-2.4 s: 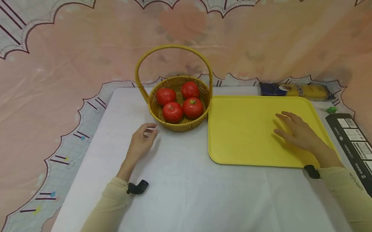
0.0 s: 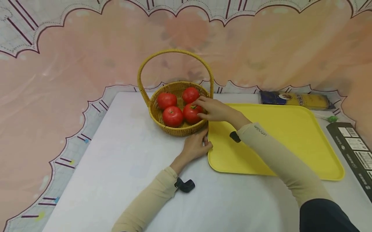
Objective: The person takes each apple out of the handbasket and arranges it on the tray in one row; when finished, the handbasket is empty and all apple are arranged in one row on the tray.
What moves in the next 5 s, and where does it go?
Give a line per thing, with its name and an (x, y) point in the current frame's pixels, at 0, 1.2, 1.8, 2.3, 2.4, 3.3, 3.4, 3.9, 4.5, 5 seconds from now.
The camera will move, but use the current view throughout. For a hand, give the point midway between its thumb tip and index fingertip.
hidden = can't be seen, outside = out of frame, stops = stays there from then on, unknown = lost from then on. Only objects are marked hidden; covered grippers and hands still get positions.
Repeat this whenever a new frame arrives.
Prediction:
red tomato-like apple: (193, 113) (191, 114) (191, 113) (194, 110) (195, 110) (204, 108) (205, 107) (211, 108) (216, 108) (218, 109)
right hand: (190, 111) (183, 113) (183, 111) (186, 108) (187, 108) (198, 105) (201, 105) (206, 105) (209, 105) (212, 106)

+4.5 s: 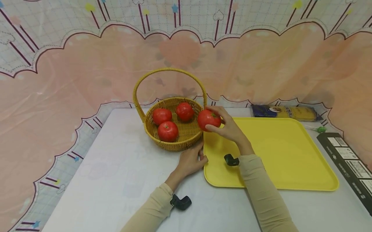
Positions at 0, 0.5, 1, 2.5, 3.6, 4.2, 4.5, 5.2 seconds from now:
red tomato-like apple: (209, 120) (211, 121) (216, 119) (221, 127) stops
right hand: (203, 117) (205, 118) (209, 116) (213, 122) (213, 126) (207, 120) (202, 120) (192, 124)

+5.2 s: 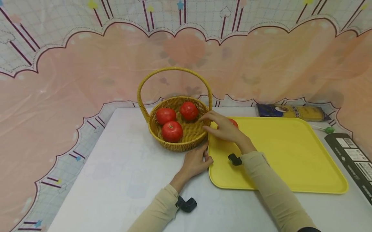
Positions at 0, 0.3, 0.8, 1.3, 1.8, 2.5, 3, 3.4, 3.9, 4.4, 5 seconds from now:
red tomato-like apple: (172, 131) (172, 131) (172, 131) (172, 131) (172, 131) (172, 133) (172, 133) (173, 133) (177, 131) (182, 129) (187, 125)
left hand: (206, 150) (208, 152) (208, 158) stops
right hand: (197, 125) (193, 127) (185, 131) (176, 132) (169, 133) (165, 134) (164, 135) (166, 136) (169, 133) (174, 130) (179, 127)

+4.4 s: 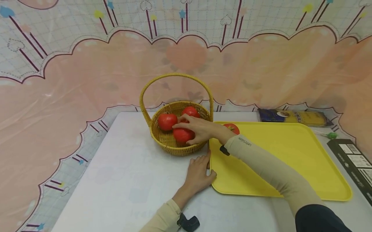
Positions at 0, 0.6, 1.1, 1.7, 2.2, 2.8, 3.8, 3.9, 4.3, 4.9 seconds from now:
red tomato-like apple: (184, 133) (188, 130) (192, 129) (197, 127) (201, 126) (205, 126) (222, 124) (224, 123) (230, 121) (240, 120)
right hand: (176, 134) (181, 131) (185, 130) (191, 128) (194, 126) (200, 126) (218, 122) (219, 122) (226, 120) (236, 118)

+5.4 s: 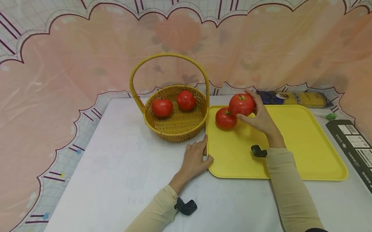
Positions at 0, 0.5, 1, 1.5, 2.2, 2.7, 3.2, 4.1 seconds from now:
red tomato-like apple: (241, 106) (245, 107) (248, 108) (248, 110) (248, 114) (248, 115) stops
right hand: (237, 103) (240, 104) (243, 105) (244, 107) (243, 111) (242, 113) (240, 115) (236, 105)

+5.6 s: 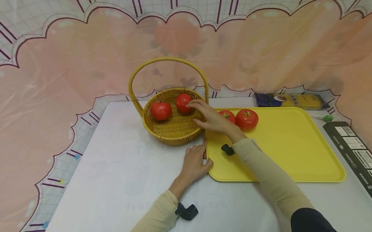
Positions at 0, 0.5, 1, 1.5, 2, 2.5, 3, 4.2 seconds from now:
red tomato-like apple: (185, 104) (185, 104) (185, 104) (183, 104) (183, 104) (183, 109) (182, 111) (187, 112)
right hand: (186, 113) (181, 110) (179, 109) (178, 107) (177, 106) (174, 113) (174, 113) (179, 111)

